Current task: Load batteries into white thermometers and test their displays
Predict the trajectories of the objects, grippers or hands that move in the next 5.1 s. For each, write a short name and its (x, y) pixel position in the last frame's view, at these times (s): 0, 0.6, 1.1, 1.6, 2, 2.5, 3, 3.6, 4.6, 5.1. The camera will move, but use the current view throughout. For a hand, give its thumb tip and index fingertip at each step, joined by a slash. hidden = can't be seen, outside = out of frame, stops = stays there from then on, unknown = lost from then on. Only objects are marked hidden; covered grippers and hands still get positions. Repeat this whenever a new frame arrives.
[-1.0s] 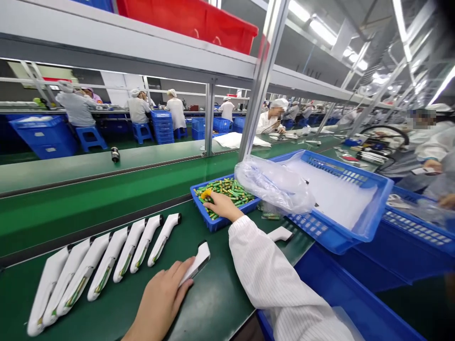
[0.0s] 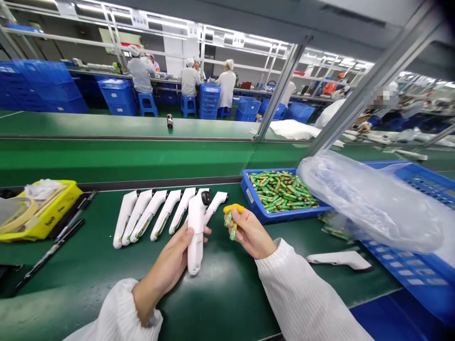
white thermometer: (196, 233) (187, 221) (195, 227) (188, 223) (185, 218) (190, 224) (209, 240) (235, 204) (228, 212) (228, 212)
white thermometer: (340, 260) (340, 260) (340, 260) (340, 260) (340, 260) (340, 260) (340, 260) (340, 260) (347, 263) (219, 258)
pair of green batteries: (231, 225) (214, 252) (209, 237) (203, 243) (212, 228) (206, 243) (207, 268) hidden hidden hidden
left hand: (195, 224)/(206, 222) (190, 220)/(186, 203) (202, 229)/(184, 202) (195, 224)/(181, 200) (188, 220)/(174, 197) (196, 233)/(185, 206) (209, 235)/(213, 213) (243, 223)/(245, 208) (328, 278)/(326, 267) (217, 258)/(218, 254)
right hand: (231, 208)/(227, 212) (211, 245)/(210, 240) (207, 242)/(206, 235) (206, 246)/(199, 244) (228, 224)/(223, 222) (204, 254)/(209, 236) (270, 192)/(272, 188) (264, 187)/(268, 186) (266, 184)/(263, 184) (263, 167)/(255, 164)

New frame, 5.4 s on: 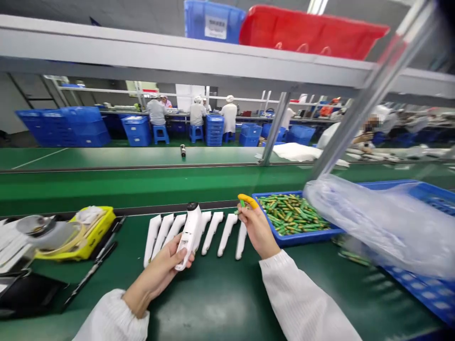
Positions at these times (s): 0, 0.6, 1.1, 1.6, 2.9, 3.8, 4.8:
white thermometer: (189, 237) (194, 252) (190, 256) (192, 257) (187, 251) (186, 250) (241, 216)
white thermometer: (151, 239) (151, 239) (151, 239) (151, 239) (151, 239) (151, 239) (156, 228)
pair of green batteries: (242, 206) (216, 262) (207, 269) (213, 274) (204, 267) (203, 267) hidden
left hand: (190, 248)/(194, 238) (198, 261)/(193, 235) (200, 261)/(190, 240) (201, 263)/(191, 243) (194, 262)/(185, 239) (196, 264)/(178, 226) (158, 233)/(160, 231)
right hand: (242, 206)/(240, 198) (210, 262)/(211, 257) (206, 272)/(204, 271) (208, 276)/(203, 270) (206, 280)/(209, 266) (202, 278)/(209, 272) (243, 232)/(243, 229)

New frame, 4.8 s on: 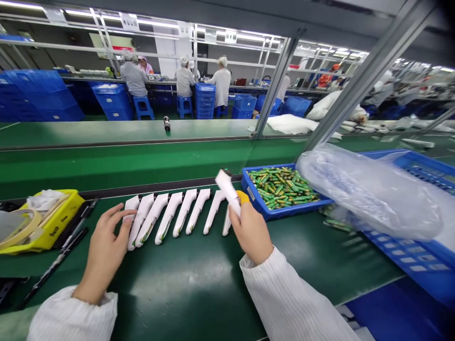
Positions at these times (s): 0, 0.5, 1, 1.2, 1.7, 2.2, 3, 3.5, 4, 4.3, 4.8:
white thermometer: (227, 220) (227, 220) (227, 220) (227, 220) (225, 206) (197, 232) (194, 236) (194, 237) (196, 234) (190, 230) (179, 239)
white thermometer: (230, 192) (240, 192) (236, 190) (236, 191) (237, 197) (238, 204) stops
white thermometer: (130, 210) (118, 223) (117, 224) (131, 224) (158, 233) (171, 243) (173, 243) (173, 243) (176, 243) (171, 240) (159, 242)
left hand: (133, 216)/(138, 213) (125, 220)/(121, 212) (129, 213)/(133, 209) (140, 216)/(144, 213) (167, 225)/(175, 220) (177, 241)/(161, 211) (180, 249)/(164, 215) (178, 247)/(164, 216) (177, 247)/(167, 215) (174, 243)/(160, 213) (179, 244)/(150, 214)
right hand: (231, 209)/(232, 206) (242, 208)/(239, 212) (239, 206)/(238, 207) (228, 204)/(231, 205) (224, 203)/(224, 197) (199, 232)/(195, 233) (191, 248)/(190, 235) (198, 242)/(190, 235) (195, 242)/(192, 232) (193, 244)/(187, 237) (179, 264)/(191, 274)

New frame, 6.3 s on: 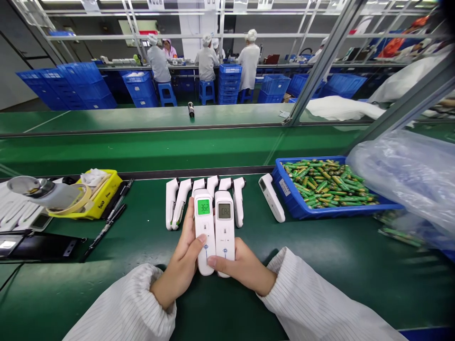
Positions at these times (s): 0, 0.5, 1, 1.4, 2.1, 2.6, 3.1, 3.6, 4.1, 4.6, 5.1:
white thermometer: (225, 232) (227, 234) (231, 235) (224, 230) (219, 229) (188, 219) (234, 146) (230, 149) stops
white thermometer: (272, 198) (272, 198) (272, 198) (272, 198) (272, 198) (272, 198) (269, 189) (265, 181) (245, 232) (250, 225) (245, 225)
white thermometer: (205, 230) (207, 231) (209, 235) (202, 228) (196, 226) (176, 216) (221, 152) (217, 153) stops
white thermometer: (171, 203) (171, 203) (171, 203) (171, 203) (171, 203) (171, 203) (168, 195) (168, 200) (190, 222) (196, 229) (203, 230)
left hand: (205, 230)/(192, 199) (205, 233)/(195, 201) (207, 236)/(198, 202) (201, 231)/(190, 199) (197, 226)/(185, 197) (188, 221)/(180, 191) (168, 210)/(178, 208) (170, 201)/(159, 191) (196, 216)/(200, 210) (201, 217)/(192, 196) (210, 230)/(194, 196)
right hand: (206, 259)/(198, 245) (209, 265)/(197, 239) (210, 266)/(199, 236) (209, 254)/(205, 253) (220, 240)/(211, 228) (204, 216)/(197, 208) (241, 159)/(244, 154) (265, 189)/(262, 186) (248, 203)/(243, 212) (242, 216)/(234, 223) (234, 229)/(230, 221)

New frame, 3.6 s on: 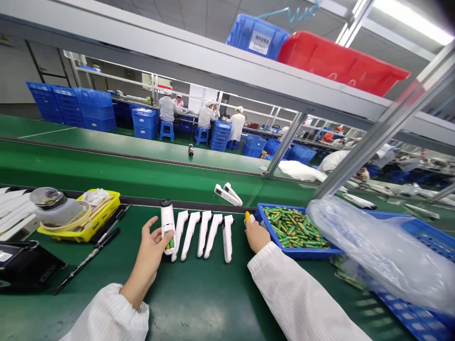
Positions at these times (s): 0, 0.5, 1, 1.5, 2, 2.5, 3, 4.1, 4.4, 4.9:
white thermometer: (251, 220) (238, 258) (233, 258) (229, 258) (223, 264) (223, 264) (223, 260) (210, 264) (215, 265) (215, 266)
white thermometer: (168, 227) (190, 249) (194, 258) (200, 259) (204, 261) (204, 262) (202, 260) (197, 258) (200, 260) (201, 261)
left hand: (173, 228)/(161, 218) (199, 243)/(198, 240) (202, 245)/(192, 226) (208, 258)/(195, 226) (210, 265)/(195, 231) (208, 264)/(193, 233) (205, 256)/(195, 228) (213, 262)/(189, 228) (216, 266)/(192, 229) (217, 265)/(192, 230)
right hand: (250, 228)/(247, 225) (240, 236)/(234, 245) (235, 247)/(227, 254) (228, 257)/(223, 252) (224, 266)/(215, 251) (224, 266)/(215, 252) (225, 263)/(213, 253) (207, 285)/(210, 298) (205, 290)/(204, 300) (201, 295)/(196, 297)

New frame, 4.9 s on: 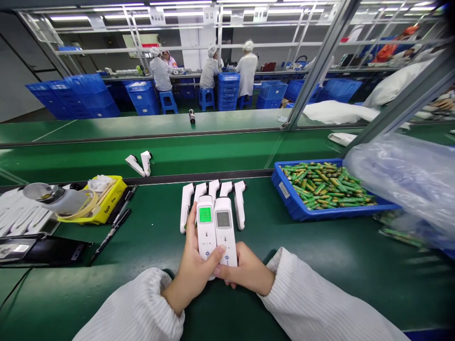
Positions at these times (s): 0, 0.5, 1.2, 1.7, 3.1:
white thermometer: (225, 236) (232, 232) (224, 227) (225, 230) (234, 153)
white thermometer: (206, 235) (212, 232) (201, 225) hidden (225, 159)
left hand: (223, 239)/(194, 204) (210, 234)/(200, 204) (199, 228)/(186, 201) unknown
right hand: (209, 268)/(209, 265) (215, 262)/(206, 241) (226, 238)/(218, 240) (228, 239)/(216, 232) (234, 164)/(235, 154)

